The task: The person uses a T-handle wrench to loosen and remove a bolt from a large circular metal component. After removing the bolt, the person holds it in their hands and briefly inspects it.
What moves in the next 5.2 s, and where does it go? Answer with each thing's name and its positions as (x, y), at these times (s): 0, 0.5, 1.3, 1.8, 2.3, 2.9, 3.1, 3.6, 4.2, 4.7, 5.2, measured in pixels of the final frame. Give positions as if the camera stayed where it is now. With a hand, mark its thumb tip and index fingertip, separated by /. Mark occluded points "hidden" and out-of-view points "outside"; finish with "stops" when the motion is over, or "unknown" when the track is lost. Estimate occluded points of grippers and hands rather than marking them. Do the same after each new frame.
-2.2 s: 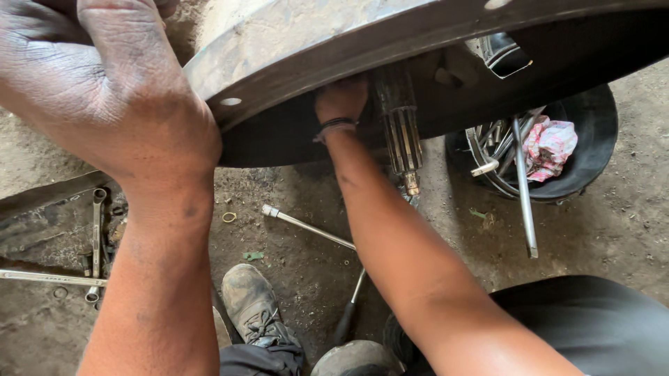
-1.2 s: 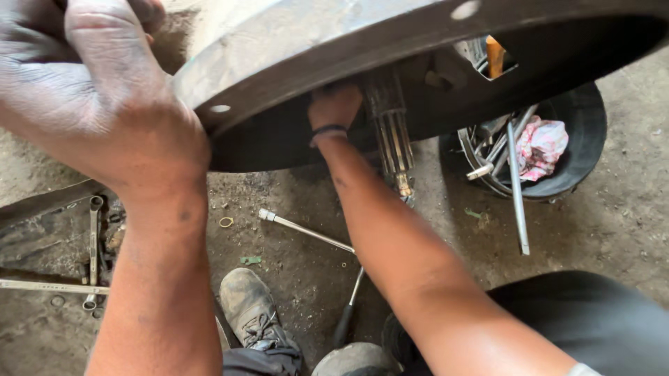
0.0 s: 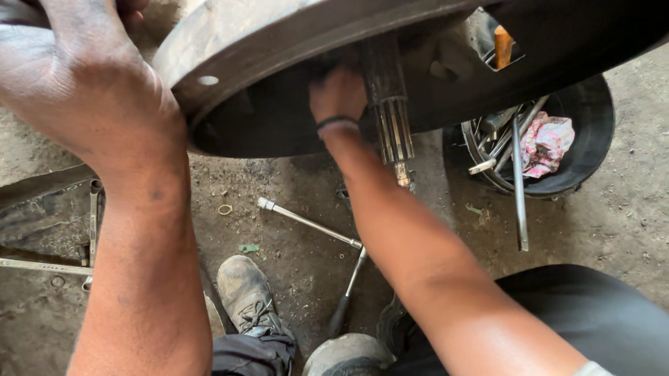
steel hex-head bolt: hidden (316, 111) outside outside (490, 317) (491, 312) (484, 310) (474, 309) (463, 310) (492, 271) (508, 275)
left hand: outside/(146, 24) outside unknown
right hand: (321, 74)/(342, 69) (312, 127)/(316, 126) outside/(639, 368) outside/(579, 344) (548, 325)/(493, 290) (557, 328)/(501, 272) (532, 332)/(494, 268) (528, 310)/(472, 295) (539, 282)/(480, 312) (516, 330)/(523, 225) (541, 295)/(520, 233)

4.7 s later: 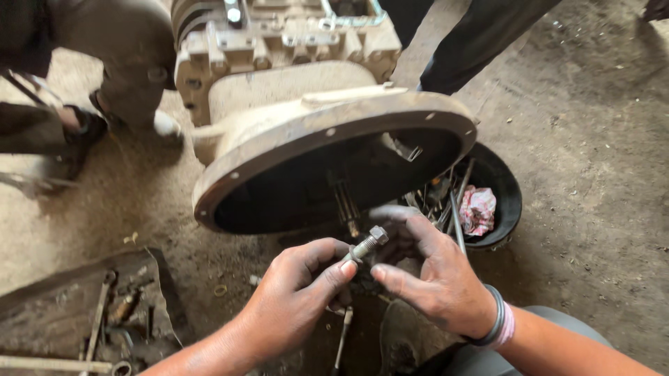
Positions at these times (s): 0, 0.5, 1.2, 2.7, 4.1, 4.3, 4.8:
steel hex-head bolt: (365, 247) (370, 245) (507, 106) hidden hidden hidden hidden
ratchet wrench with black handle: (341, 347) (341, 347) (341, 347) (341, 347) (309, 274) (326, 259) (309, 284)
steel extension bar with socket: (256, 281) (256, 281) (256, 281) (256, 281) (243, 326) (283, 296) (245, 287)
left hand: (352, 265)/(359, 269) (356, 265)/(356, 246) (337, 261)/(338, 236) (206, 197)/(183, 161) (286, 275)/(284, 256) (303, 306)/(287, 304) (272, 294)/(273, 282)
right hand: (379, 272)/(373, 222) (390, 254)/(377, 228) (539, 137)/(492, 138) (396, 250)/(398, 249) (298, 293)/(283, 269) (308, 286)/(301, 257) (313, 283)/(313, 292)

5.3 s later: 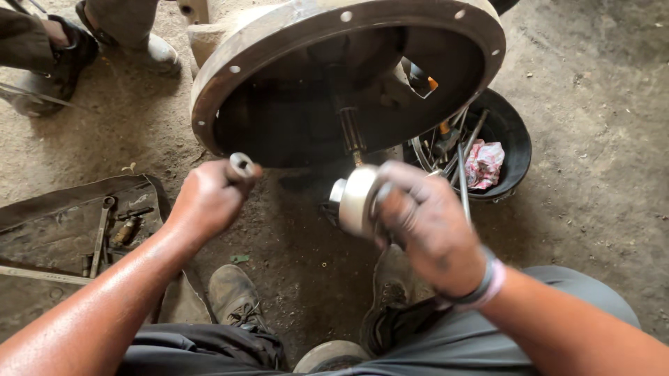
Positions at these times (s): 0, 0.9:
steel extension bar with socket: (240, 169) (313, 178)
left hand: (262, 181)/(254, 187) (325, 201)/(337, 186)
right hand: (379, 190)/(354, 211) (364, 217)/(360, 176)

